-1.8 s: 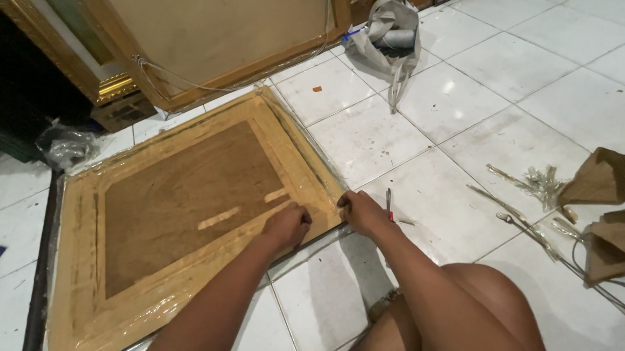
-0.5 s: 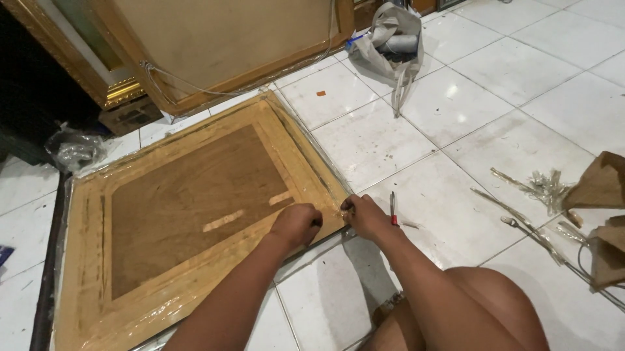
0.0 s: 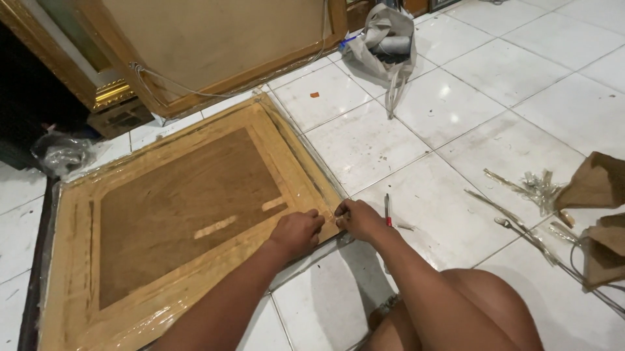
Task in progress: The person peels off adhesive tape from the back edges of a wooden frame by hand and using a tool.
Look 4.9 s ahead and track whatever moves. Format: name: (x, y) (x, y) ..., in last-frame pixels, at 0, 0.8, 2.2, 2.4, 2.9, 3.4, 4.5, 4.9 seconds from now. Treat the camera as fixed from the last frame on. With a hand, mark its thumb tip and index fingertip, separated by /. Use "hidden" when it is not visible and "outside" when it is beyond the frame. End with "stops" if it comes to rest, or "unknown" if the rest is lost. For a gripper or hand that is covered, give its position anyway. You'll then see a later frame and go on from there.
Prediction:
left hand: (315, 235)/(315, 232) (302, 236)/(307, 233) (310, 238)/(308, 233) (308, 230)/(309, 227) (308, 238)/(309, 237) (308, 232)/(309, 230) (310, 225)/(314, 220) (309, 235)/(310, 234)

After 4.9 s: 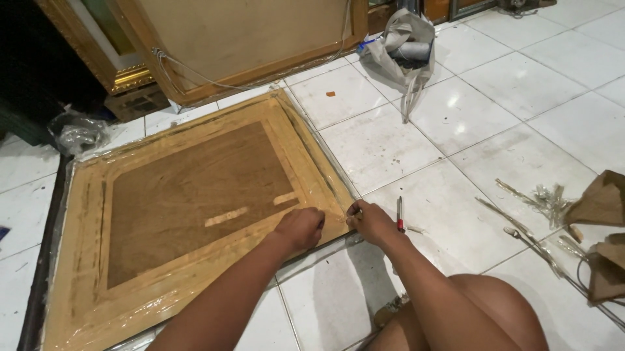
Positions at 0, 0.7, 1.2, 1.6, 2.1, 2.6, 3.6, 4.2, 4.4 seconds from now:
left hand: (318, 230)/(319, 229) (321, 230)/(317, 230) (323, 226)/(322, 224) (327, 226)/(322, 228) (305, 248)/(300, 232) (304, 266)/(303, 236) (309, 257)/(305, 230) (315, 264)/(305, 231) (318, 265)/(305, 230)
right hand: (349, 225)/(350, 218) (350, 224)/(350, 217) (350, 225)/(350, 219) (351, 225)/(350, 218) (332, 229)/(331, 217) (332, 226)/(332, 233) (540, 204)/(532, 202) (357, 202)/(357, 194) (347, 217)/(347, 214)

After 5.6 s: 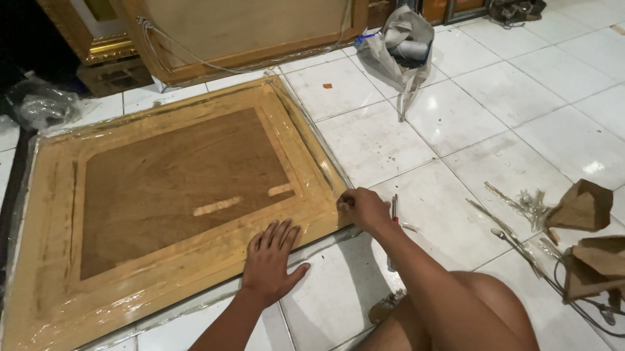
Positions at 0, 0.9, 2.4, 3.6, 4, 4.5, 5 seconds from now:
right hand: (348, 203)/(339, 209) (343, 204)/(339, 210) (342, 209)/(347, 219) (337, 211)/(343, 215) (336, 207)/(346, 218) (345, 213)/(340, 212) (350, 212)/(349, 215)

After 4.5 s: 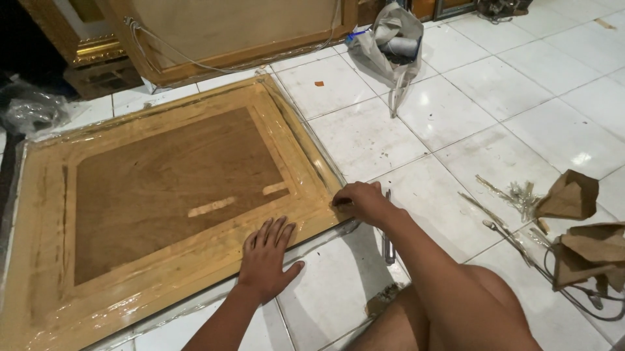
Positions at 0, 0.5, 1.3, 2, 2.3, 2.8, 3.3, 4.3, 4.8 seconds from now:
right hand: (339, 208)/(335, 208) (345, 208)/(343, 211) (339, 212)/(338, 211) (339, 215)/(336, 213) (333, 206)/(334, 210) (337, 206)/(339, 213) (337, 194)/(335, 199) (495, 169)/(475, 162) (320, 187)/(337, 197)

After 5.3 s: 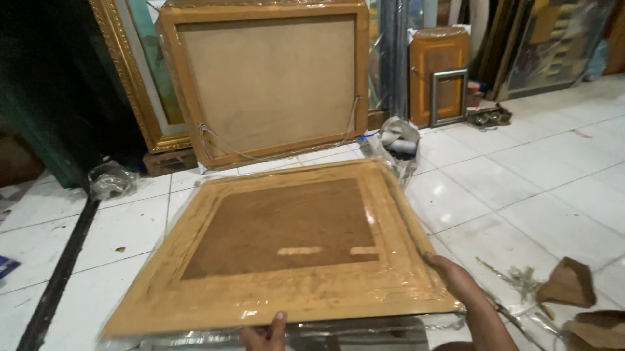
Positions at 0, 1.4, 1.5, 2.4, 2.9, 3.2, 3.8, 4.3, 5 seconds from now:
wooden picture frame with brown backing: (285, 227) (271, 226) (269, 228) (293, 234) (327, 214) (328, 216) (322, 217) stops
screwdriver with red and gray handle: (399, 305) (399, 305) (399, 305) (424, 271) (453, 272) (378, 285) (310, 340) (308, 343) (305, 343)
left hand: (280, 314)/(261, 323) (181, 328)/(174, 316) (182, 330)/(179, 320) (230, 339)/(219, 324) (262, 295)/(252, 280) (270, 299)/(258, 285) (280, 304)/(280, 308) (277, 317)/(263, 322) (277, 317)/(267, 325)
right hand: (427, 254)/(424, 254) (282, 321)/(288, 334) (343, 277)/(347, 280) (398, 279)/(412, 277) (433, 264)/(439, 267) (375, 292)/(383, 286) (315, 348)/(314, 338) (309, 350)/(314, 341) outside/(312, 345)

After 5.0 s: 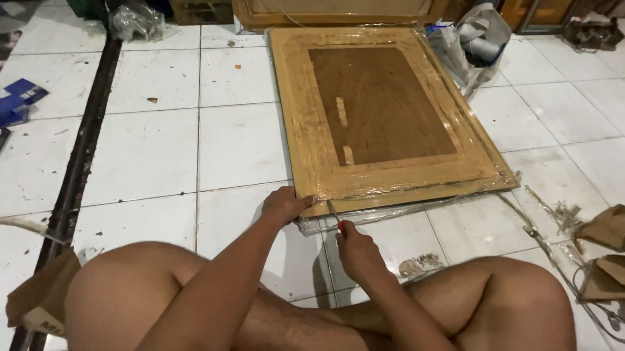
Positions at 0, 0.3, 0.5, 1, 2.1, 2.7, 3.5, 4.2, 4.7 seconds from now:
screwdriver with red and gray handle: (341, 225) (342, 225) (335, 226) (339, 226) (350, 214) (381, 174) (369, 217) (368, 218) (354, 216)
left hand: (313, 198)/(300, 204) (315, 200)/(302, 205) (316, 198)/(301, 204) (316, 198)/(302, 204) (324, 201)/(300, 203) (325, 200)/(300, 203) (338, 180)/(338, 191) (331, 201)/(299, 198) (329, 207)/(297, 199)
right hand: (341, 236)/(342, 229) (343, 235)/(346, 228) (332, 233)/(333, 231) (337, 235)/(341, 233) (343, 218)/(345, 218) (386, 173)/(370, 178) (372, 230)/(368, 223) (366, 230)/(366, 220) (355, 219)/(348, 217)

